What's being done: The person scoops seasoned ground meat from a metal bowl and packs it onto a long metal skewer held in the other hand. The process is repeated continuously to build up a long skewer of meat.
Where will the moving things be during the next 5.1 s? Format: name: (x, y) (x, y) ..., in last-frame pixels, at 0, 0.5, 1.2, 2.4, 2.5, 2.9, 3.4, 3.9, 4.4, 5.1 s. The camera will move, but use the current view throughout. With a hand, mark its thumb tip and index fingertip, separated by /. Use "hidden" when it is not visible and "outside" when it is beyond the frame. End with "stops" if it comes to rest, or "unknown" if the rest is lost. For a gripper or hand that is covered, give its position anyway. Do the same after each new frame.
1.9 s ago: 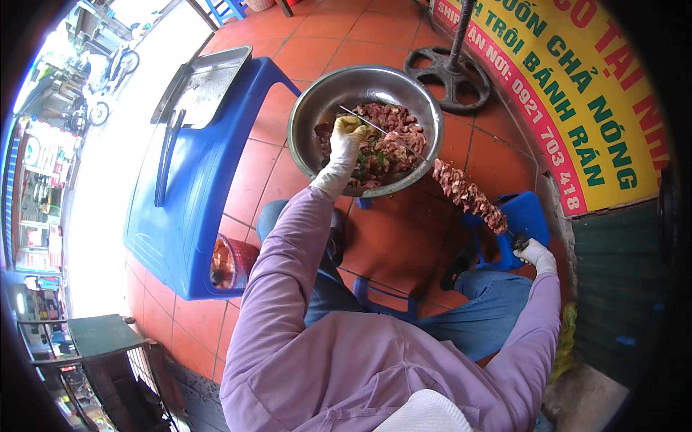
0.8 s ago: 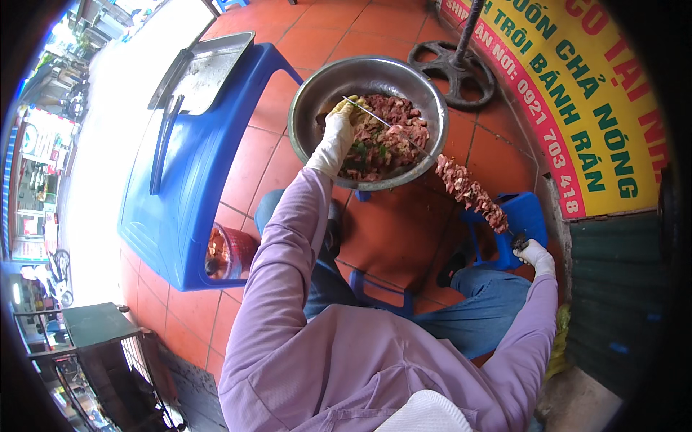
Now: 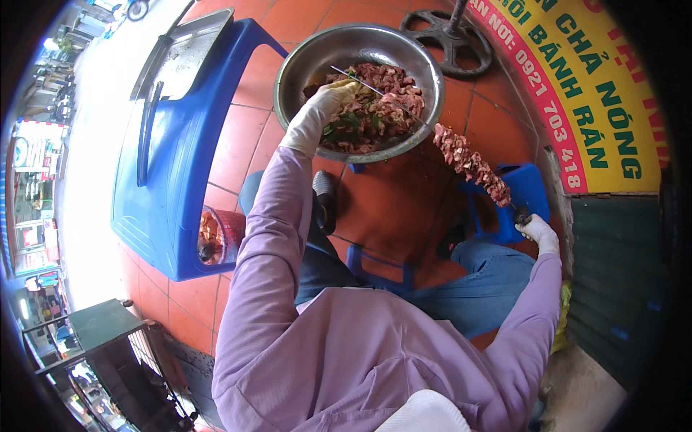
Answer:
piece of seasoned raw meat: hidden hidden (324, 72) (327, 62) (331, 63) (328, 65) (334, 66) (318, 69) (349, 75) (336, 81)
left hand: (349, 82)/(349, 82) (356, 105)/(351, 99) (328, 73)/(332, 67) (328, 66)/(330, 60) (330, 66)/(333, 61) (330, 69)/(330, 62) (324, 61)/(337, 63) (323, 69)/(325, 67) (351, 72)/(354, 70) (336, 79)/(335, 78)

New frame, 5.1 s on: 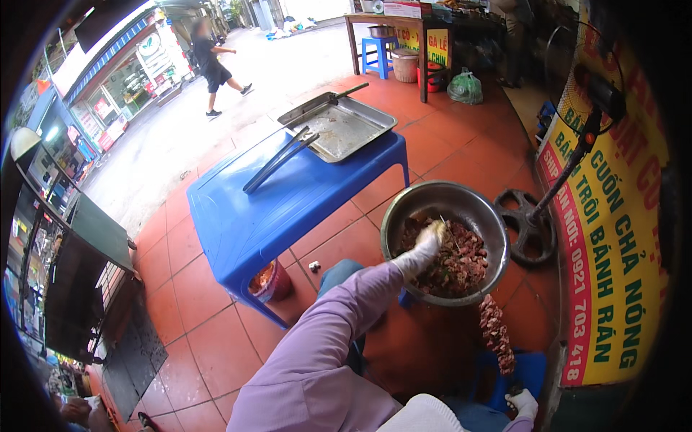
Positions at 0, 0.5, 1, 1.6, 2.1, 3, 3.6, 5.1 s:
piece of seasoned raw meat: hidden hidden hidden hidden (437, 225) (449, 217) (451, 218) hidden
left hand: (444, 227)/(443, 226) (430, 256)/(433, 250) (436, 236)/(444, 229) (441, 250)/(441, 243) (439, 221)/(444, 221) (448, 217)/(450, 211) (452, 214)/(453, 213) (445, 250)/(445, 246)

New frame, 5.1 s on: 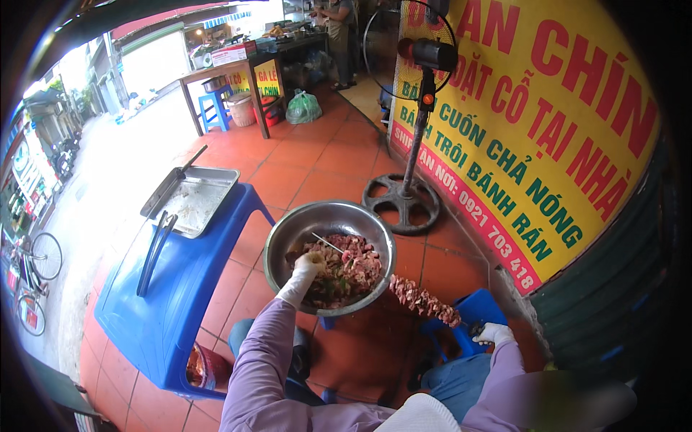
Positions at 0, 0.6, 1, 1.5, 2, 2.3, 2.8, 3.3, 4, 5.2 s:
piece of seasoned raw meat: hidden (305, 237) (309, 233) (311, 226) (314, 230) (325, 232) (327, 237) (330, 251) hidden hidden
left hand: (324, 263)/(323, 260) (306, 238)/(307, 231) (308, 235)/(309, 227) (312, 230)/(304, 217) (312, 230)/(302, 217) (317, 225)/(320, 225) (317, 230)/(323, 232) (330, 245)/(337, 247) (326, 256)/(327, 252) (304, 233)/(304, 227)

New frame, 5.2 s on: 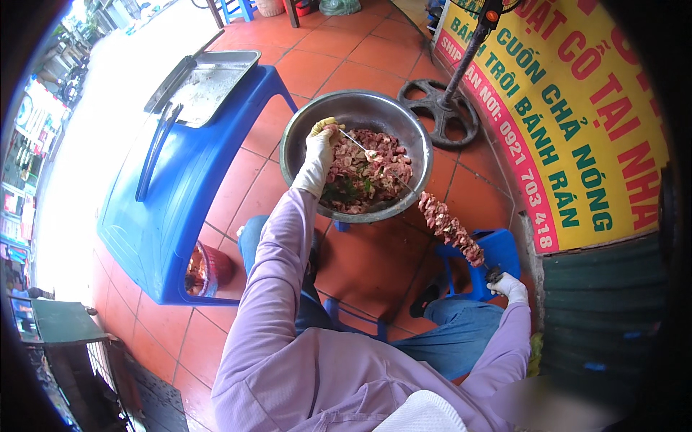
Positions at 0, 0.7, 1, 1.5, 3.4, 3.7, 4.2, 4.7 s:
left hand: (331, 127)/(332, 120) (335, 126)/(343, 124) (339, 129)/(347, 129) (334, 125)/(341, 125) (334, 160)/(335, 158) (328, 137)/(332, 136) (328, 128)/(331, 124) (332, 126)/(332, 118)

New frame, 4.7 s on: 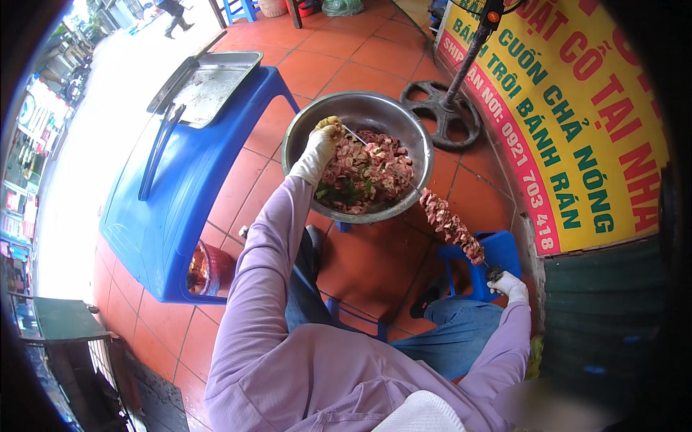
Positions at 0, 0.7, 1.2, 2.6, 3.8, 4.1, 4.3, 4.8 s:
piece of seasoned raw meat: (333, 126) (334, 125) (335, 127) (351, 134) hidden hidden hidden hidden
left hand: (335, 126)/(335, 119) (334, 125)/(336, 118) (336, 125)/(336, 114) (349, 125)/(350, 123) (329, 178)/(327, 173) (330, 178)/(333, 174) (342, 156)/(345, 152) (339, 133)/(342, 121)

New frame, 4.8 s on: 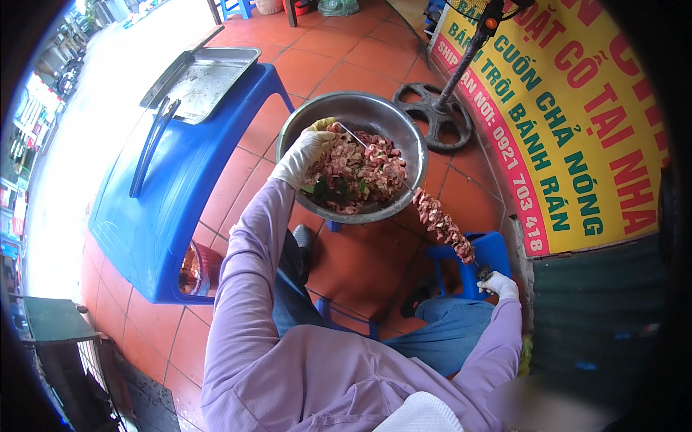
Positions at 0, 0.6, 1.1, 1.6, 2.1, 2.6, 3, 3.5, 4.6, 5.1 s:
left hand: (333, 132)/(336, 121) (331, 131)/(337, 117) (329, 117)/(329, 112) (336, 118)/(342, 114) (340, 124)/(343, 115) (342, 125)/(343, 119) (327, 120)/(326, 116) (336, 128)/(333, 112) (336, 125)/(335, 106) (339, 128)/(338, 111)

